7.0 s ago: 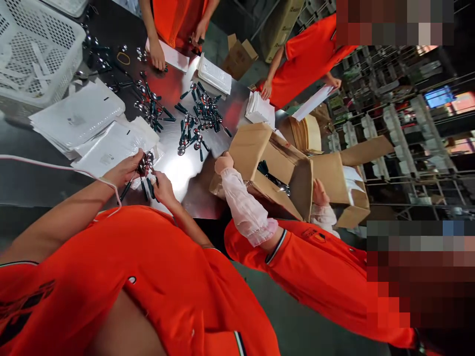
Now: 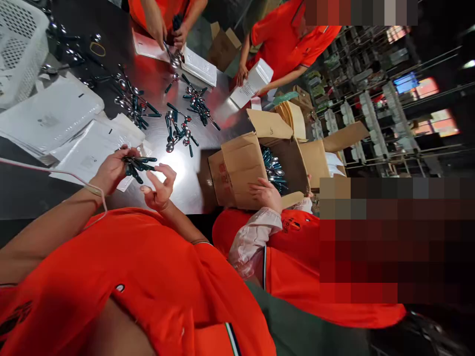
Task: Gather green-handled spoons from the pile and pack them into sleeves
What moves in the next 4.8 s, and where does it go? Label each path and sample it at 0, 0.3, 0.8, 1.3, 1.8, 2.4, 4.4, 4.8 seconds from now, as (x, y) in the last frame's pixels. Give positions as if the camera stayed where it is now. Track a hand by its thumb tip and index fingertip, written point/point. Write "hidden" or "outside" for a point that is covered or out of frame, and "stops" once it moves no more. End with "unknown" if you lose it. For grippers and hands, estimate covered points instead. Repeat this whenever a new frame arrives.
bunch of green-handled spoons: (137, 165) (112, 174) (120, 183) (135, 178) (128, 182) (141, 177) (131, 157) hidden
white packaging sleeve: (89, 154) (89, 154) (89, 154) (89, 154) (89, 154) (89, 154) (58, 138) (106, 155)
left hand: (133, 153)/(127, 149) (111, 143)/(98, 151) (120, 157)/(110, 157) (132, 144)/(124, 155) (130, 154)/(122, 152) (153, 157)/(148, 155) (120, 161)/(125, 146) (144, 167)/(143, 150)
right hand: (138, 177)/(141, 172) (184, 157)/(180, 159) (176, 138)/(178, 144) (143, 168)/(139, 165) (130, 173)/(135, 172) (130, 191)/(134, 187) (143, 157)/(142, 152) (146, 159)/(141, 158)

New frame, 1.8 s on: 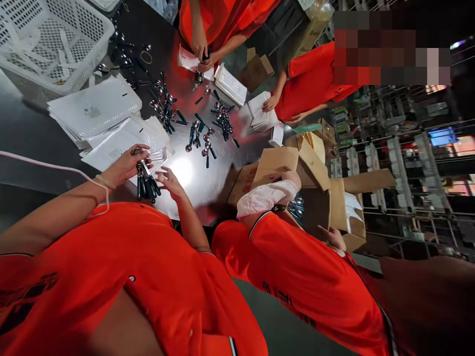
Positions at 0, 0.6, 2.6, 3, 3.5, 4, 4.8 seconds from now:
bunch of green-handled spoons: (145, 179) (158, 176) (152, 155) hidden hidden hidden hidden
white packaging sleeve: (115, 147) (115, 147) (97, 127) (134, 151) (147, 185) (164, 178) (159, 183)
left hand: (154, 154)/(147, 150) (173, 160)/(169, 157) (142, 157)/(149, 144) (163, 168)/(166, 151) (165, 168)/(159, 169) (165, 165)/(163, 166) (168, 173)/(162, 176)
right hand: (149, 171)/(153, 171) (145, 188)/(149, 184) (163, 158)/(162, 153) (166, 161)/(162, 158) (166, 167)/(158, 169) (195, 175)/(198, 149) (162, 161)/(161, 163)

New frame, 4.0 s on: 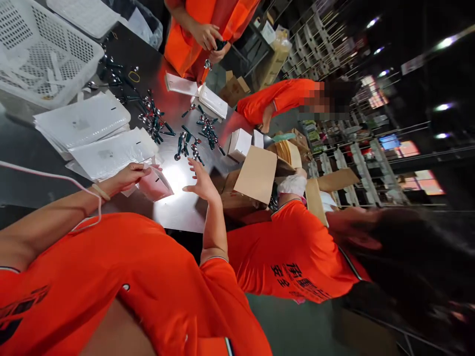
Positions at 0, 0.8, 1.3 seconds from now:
left hand: (154, 172)/(152, 173) (157, 179)/(152, 183) (151, 167)/(148, 165)
right hand: (183, 181)/(185, 156) (151, 169)/(150, 171) (190, 168)/(192, 172)

